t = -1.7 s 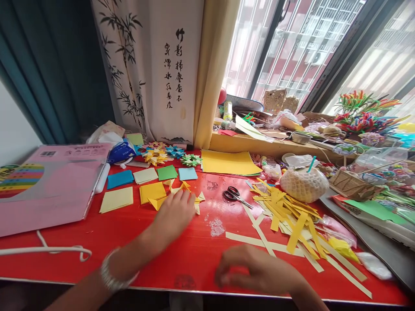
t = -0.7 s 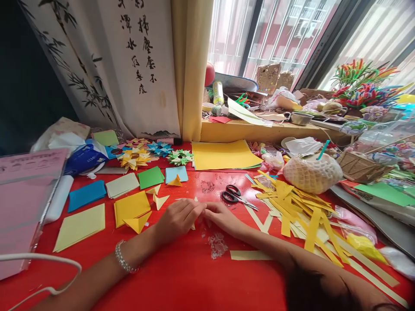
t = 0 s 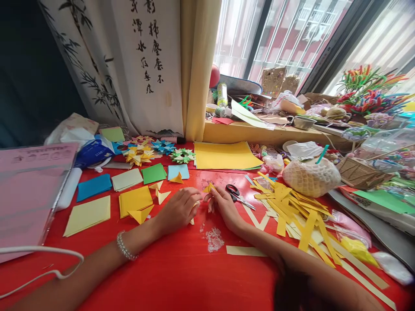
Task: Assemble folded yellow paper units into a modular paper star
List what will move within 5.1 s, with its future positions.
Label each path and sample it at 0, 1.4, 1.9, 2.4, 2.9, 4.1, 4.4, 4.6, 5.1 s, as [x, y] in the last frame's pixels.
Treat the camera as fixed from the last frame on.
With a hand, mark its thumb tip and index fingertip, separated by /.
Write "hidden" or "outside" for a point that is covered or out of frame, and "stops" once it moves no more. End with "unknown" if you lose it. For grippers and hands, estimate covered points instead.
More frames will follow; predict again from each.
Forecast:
partly assembled yellow paper star: [191, 216] [190, 209] [191, 215] [186, 210] [186, 210] [186, 211] stops
folded yellow paper unit: [209, 188] [211, 192] [209, 192] [205, 196] stops
left hand: [198, 206]/[204, 198] [254, 230]/[254, 225] [194, 211]/[191, 208] [193, 202]/[193, 203] [193, 201]/[191, 203] [193, 203]/[193, 203] [194, 203]/[193, 203] [193, 203]/[193, 201] [193, 205]/[194, 198]
right hand: [214, 188]/[210, 193] [211, 190]/[209, 196] [209, 191]/[209, 194] [206, 197]/[204, 200] [208, 196]/[204, 196] [206, 198]/[206, 197] stops

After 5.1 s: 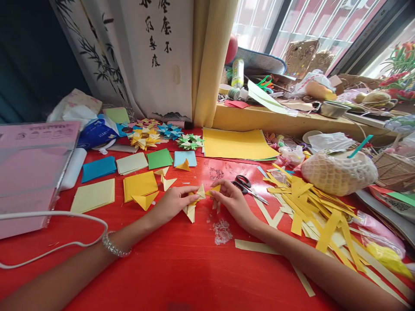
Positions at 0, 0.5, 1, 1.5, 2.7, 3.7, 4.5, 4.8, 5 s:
partly assembled yellow paper star: [192, 204] [192, 205] [191, 205] [195, 211] [193, 227] [188, 243] [197, 226] [196, 211] [196, 209]
folded yellow paper unit: [215, 189] [213, 191] [212, 192] [211, 194] [209, 207] [212, 228] [210, 205] [203, 192] [202, 189]
folded pale yellow paper unit: [168, 182] [168, 182] [168, 182] [168, 182] [168, 182] [174, 185] [216, 188] [217, 186] [218, 185]
left hand: [200, 195]/[200, 187] [201, 196]/[202, 190] [200, 192]/[201, 196] [203, 198]/[203, 205] [207, 213]/[203, 215] [207, 232]/[204, 230] [208, 212]/[207, 213] [203, 199]/[201, 200] [202, 197]/[200, 197]
right hand: [213, 191]/[213, 188] [212, 193]/[212, 192] [208, 195]/[212, 204] [207, 197]/[211, 206] [213, 190]/[211, 206] [173, 188]/[182, 180] [216, 182]/[206, 181] [219, 180]/[210, 177] [220, 180]/[211, 180]

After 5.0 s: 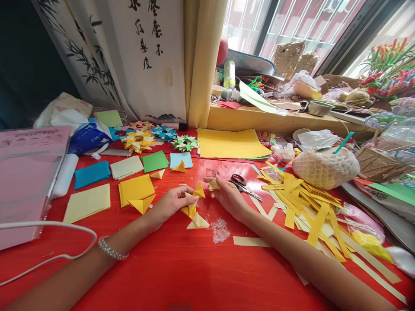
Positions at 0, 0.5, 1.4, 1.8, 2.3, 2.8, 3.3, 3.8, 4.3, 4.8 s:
partly assembled yellow paper star: [193, 210] [189, 204] [191, 206] [192, 205] [198, 196] [198, 196] stops
folded yellow paper unit: [199, 190] [193, 184] [195, 187] [196, 187] [196, 193] stops
folded pale yellow paper unit: [214, 185] [210, 187] [213, 188] [212, 191] [215, 192] [215, 195] stops
left hand: [199, 197]/[197, 198] [195, 190]/[192, 192] [197, 192]/[195, 192] [196, 192]/[196, 189] [193, 194]/[196, 193] [193, 194]/[196, 192] [194, 194]/[196, 192] [194, 194]/[197, 192] stops
right hand: [216, 180]/[207, 180] [209, 189]/[206, 191] [210, 188]/[208, 188] [209, 192]/[210, 192] [212, 194]/[208, 194] [212, 197]/[207, 195] [213, 196]/[208, 195] [213, 196]/[208, 195] stops

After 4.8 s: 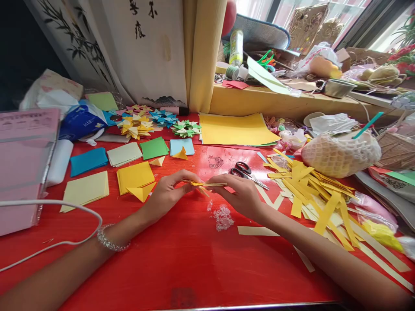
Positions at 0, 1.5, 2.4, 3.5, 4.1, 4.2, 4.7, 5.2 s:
partly assembled yellow paper star: [200, 187] [196, 191] [197, 192] [197, 191] [201, 189] [200, 190] [193, 202] [193, 205]
folded pale yellow paper unit: [216, 185] [215, 192] [214, 193] [215, 190] [216, 186] [214, 186] [211, 181] [209, 183]
left hand: [197, 185]/[200, 183] [190, 191]/[197, 184] [189, 191]/[199, 185] [193, 189]/[198, 184] [198, 192]/[202, 186] [199, 194]/[205, 186] [197, 181]/[200, 186] [203, 186]/[201, 195]
right hand: [215, 186]/[208, 185] [217, 191]/[207, 192] [217, 191]/[206, 191] [217, 191]/[212, 190] [213, 189]/[211, 193] [212, 190]/[212, 195] [210, 183]/[217, 202] [206, 184]/[210, 202]

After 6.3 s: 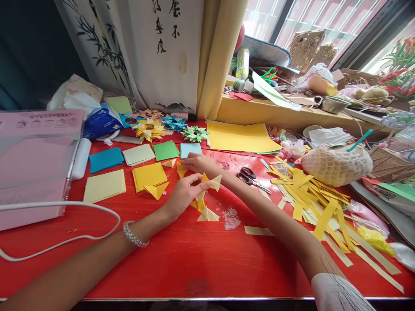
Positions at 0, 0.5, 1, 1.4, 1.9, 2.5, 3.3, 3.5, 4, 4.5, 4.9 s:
partly assembled yellow paper star: [201, 200] [200, 199] [196, 195] [194, 192] [193, 190] [198, 188] [201, 189] [202, 191] stops
folded yellow paper unit: [205, 180] [205, 180] [200, 177] [197, 173] [195, 172] [194, 171] [194, 175] [195, 176] stops
folded pale yellow paper unit: [216, 182] [216, 184] [210, 180] [206, 175] [204, 174] [204, 169] [203, 169] [205, 172] stops
folded yellow paper unit: [181, 169] [196, 170] [220, 171] [218, 176] [220, 174] [218, 175] [223, 179] [226, 174] stops
left hand: [212, 182]/[205, 190] [212, 183]/[204, 191] [207, 179]/[200, 187] [203, 176]/[196, 183] [201, 175]/[195, 182] [202, 174]/[198, 178] [205, 176]/[200, 175] [206, 178]/[202, 175] [207, 179]/[203, 177] stops
right hand: [185, 166]/[181, 167] [204, 172]/[204, 172] [221, 173]/[217, 166] [221, 175]/[214, 170] [220, 177]/[214, 167] [218, 180]/[210, 174] [223, 172]/[220, 178] [227, 169]/[219, 171] [220, 178]/[219, 177] stops

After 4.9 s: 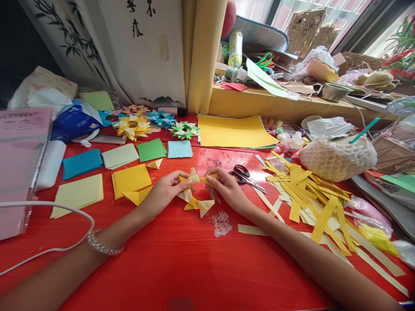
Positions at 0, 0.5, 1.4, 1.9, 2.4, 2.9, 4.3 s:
partly assembled yellow paper star: [190, 197] [189, 198] [188, 200] [187, 201] [191, 202] [194, 204] [194, 210]
folded pale yellow paper unit: [194, 175] [194, 176] [194, 178] [195, 179] [196, 181] [195, 182] [195, 186]
folded yellow paper unit: [210, 178] [208, 179] [206, 182] [206, 182] [209, 181] [209, 181] [205, 187]
left hand: [192, 180]/[192, 180] [194, 181]/[193, 181] [192, 180]/[192, 182] [193, 181]/[193, 183] [195, 185]/[193, 189] [196, 188]/[193, 192] [198, 190]/[191, 202]
right hand: [209, 178]/[208, 180] [209, 178]/[207, 181] [206, 179]/[206, 182] [206, 180]/[206, 183] [207, 180]/[207, 182] [207, 181]/[207, 184] [203, 186]/[204, 185]

